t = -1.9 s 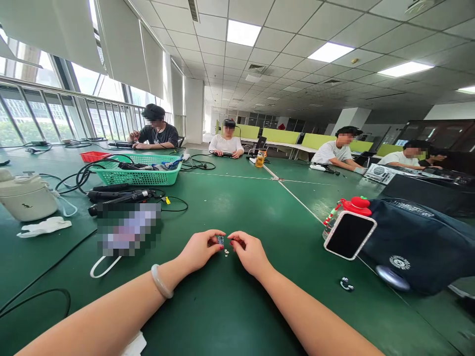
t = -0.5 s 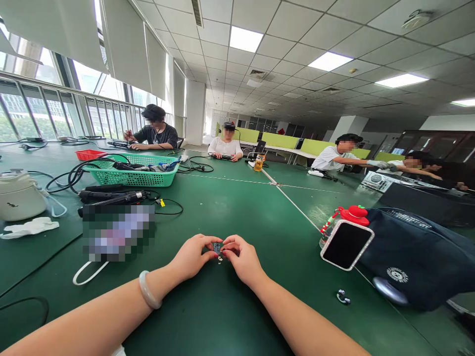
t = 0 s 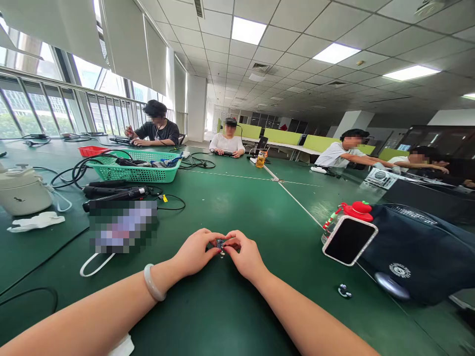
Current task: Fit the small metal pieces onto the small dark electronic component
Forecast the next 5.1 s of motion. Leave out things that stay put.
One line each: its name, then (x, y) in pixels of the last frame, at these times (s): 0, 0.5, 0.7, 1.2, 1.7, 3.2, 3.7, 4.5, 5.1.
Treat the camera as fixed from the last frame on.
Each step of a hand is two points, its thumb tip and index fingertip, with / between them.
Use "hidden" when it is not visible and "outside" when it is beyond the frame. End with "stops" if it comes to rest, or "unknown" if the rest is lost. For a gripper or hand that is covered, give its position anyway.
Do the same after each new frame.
left hand: (220, 248)/(226, 239) (220, 251)/(227, 238) (220, 251)/(227, 237) (220, 250)/(228, 237) (220, 250)/(227, 237) (217, 248)/(223, 241) (218, 243)/(217, 242) (221, 243)/(223, 235) (222, 243)/(220, 238)
right hand: (227, 246)/(225, 240) (227, 246)/(226, 239) (228, 246)/(226, 239) (229, 244)/(227, 238) (230, 244)/(227, 237) (225, 250)/(223, 239) (221, 261)/(216, 255) (227, 258)/(221, 264) (231, 246)/(230, 248)

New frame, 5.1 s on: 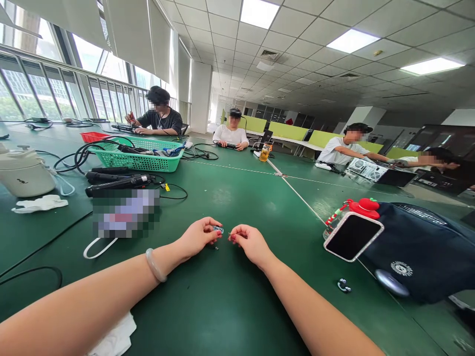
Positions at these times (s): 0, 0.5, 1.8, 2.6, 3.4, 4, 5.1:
left hand: (224, 232)/(221, 228) (224, 236)/(221, 229) (222, 247)/(222, 240) (223, 248)/(222, 240) (218, 236)/(218, 229) (222, 240)/(221, 234) (224, 245)/(222, 237)
right hand: (233, 236)/(232, 237) (233, 234)/(232, 237) (229, 238)/(227, 244) (228, 239)/(228, 244) (219, 247)/(220, 250) (230, 233)/(225, 237) (226, 236)/(227, 238)

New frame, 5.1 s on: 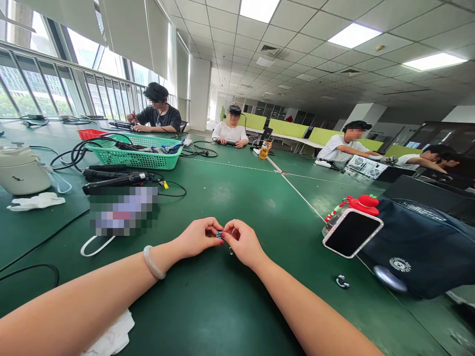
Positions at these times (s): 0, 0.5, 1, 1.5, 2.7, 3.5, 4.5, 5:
small dark circuit board: (220, 235) (215, 226) (218, 231) (219, 229) (220, 228) (219, 228) (218, 230) (219, 233)
tiny silver metal piece: (230, 249) (230, 249) (230, 249) (230, 249) hidden (227, 239) hidden hidden
left hand: (223, 242)/(221, 235) (218, 231)/(215, 225) (222, 237)/(218, 231) (223, 233)/(218, 229) (224, 233)/(220, 227) (224, 234)/(220, 227) (224, 239)/(219, 229) (223, 243)/(220, 232)
right hand: (224, 234)/(225, 235) (214, 248)/(210, 247) (228, 230)/(224, 232) (228, 231)/(223, 232) (233, 248)/(232, 250) (233, 239)/(231, 244) stops

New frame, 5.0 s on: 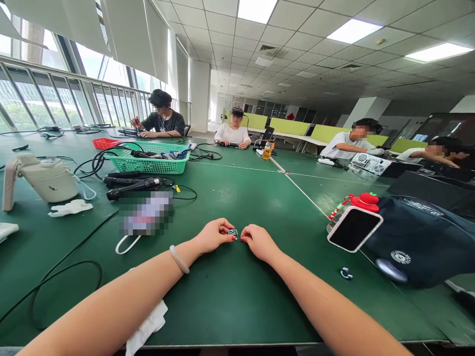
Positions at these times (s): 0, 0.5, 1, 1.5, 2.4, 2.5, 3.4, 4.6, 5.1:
small dark circuit board: (232, 232) (232, 233) (232, 233) (233, 233) (232, 231) (231, 230) hidden (186, 209) (217, 223)
tiny silver metal piece: (249, 244) (249, 244) (249, 244) (240, 231) hidden hidden hidden hidden hidden
left hand: (236, 241)/(233, 232) (237, 239)/(233, 231) (236, 239)/(233, 231) (238, 241)/(233, 233) (237, 236)/(234, 230) (237, 235)/(237, 228) (181, 212)/(185, 212) (187, 212)/(187, 211) (219, 226)/(221, 227)
right hand: (243, 239)/(242, 242) (241, 239)/(240, 242) (244, 238)/(242, 243) (244, 230)/(240, 234) (237, 233)/(235, 230) (235, 234)/(235, 233) (243, 231)/(239, 234) (242, 236)/(238, 237) (239, 239)/(237, 236)

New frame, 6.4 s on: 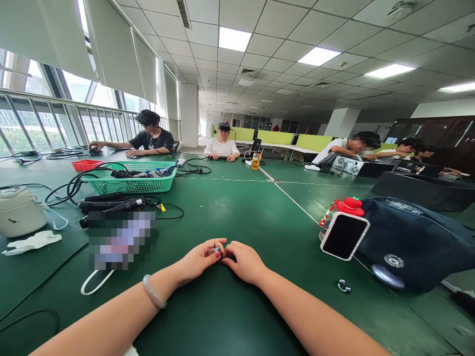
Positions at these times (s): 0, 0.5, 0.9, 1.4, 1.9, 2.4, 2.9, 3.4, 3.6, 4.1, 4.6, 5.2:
small dark circuit board: (217, 250) (213, 242) (217, 246) (221, 249) (221, 250) (221, 249) (222, 253) (222, 252) (222, 252) (220, 255) (221, 257) (219, 261)
left hand: (224, 253)/(224, 254) (219, 244)/(223, 240) (219, 246)/(221, 241) (222, 257)/(227, 245) (222, 256)/(225, 242) (222, 256)/(225, 242) (224, 260)/(227, 241) (224, 260)/(227, 241) (224, 259)/(227, 242) (221, 263)/(226, 245) (223, 265)/(228, 245) (221, 267)/(230, 248)
right hand: (223, 260)/(226, 260) (224, 256)/(221, 258) (226, 249)/(221, 250) (225, 247)/(227, 254) (224, 249)/(225, 257) (225, 247)/(230, 262) (225, 249)/(233, 265) (226, 249)/(228, 260) (226, 249)/(228, 259) (222, 255)/(226, 265) (224, 255)/(225, 264) (223, 259)/(225, 268)

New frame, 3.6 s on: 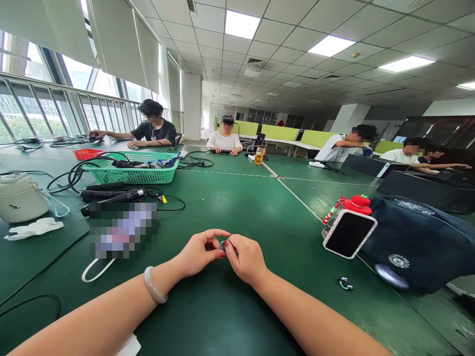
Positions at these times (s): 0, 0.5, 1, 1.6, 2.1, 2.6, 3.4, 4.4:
small dark circuit board: (223, 245) (221, 248) (222, 251) (220, 254) (221, 241) (220, 242) (210, 237) (219, 249)
left hand: (225, 253)/(229, 236) (223, 256)/(228, 239) (224, 259)/(230, 239) (222, 261)/(231, 242) (220, 248)/(225, 232) (220, 248)/(224, 235) (211, 241)/(216, 236) (223, 256)/(220, 247)
right hand: (228, 243)/(229, 253) (223, 249)/(227, 258) (225, 249)/(226, 258) (225, 253)/(226, 262) (228, 245)/(226, 251) (228, 245)/(224, 243) (230, 253)/(228, 255) (225, 245)/(222, 248)

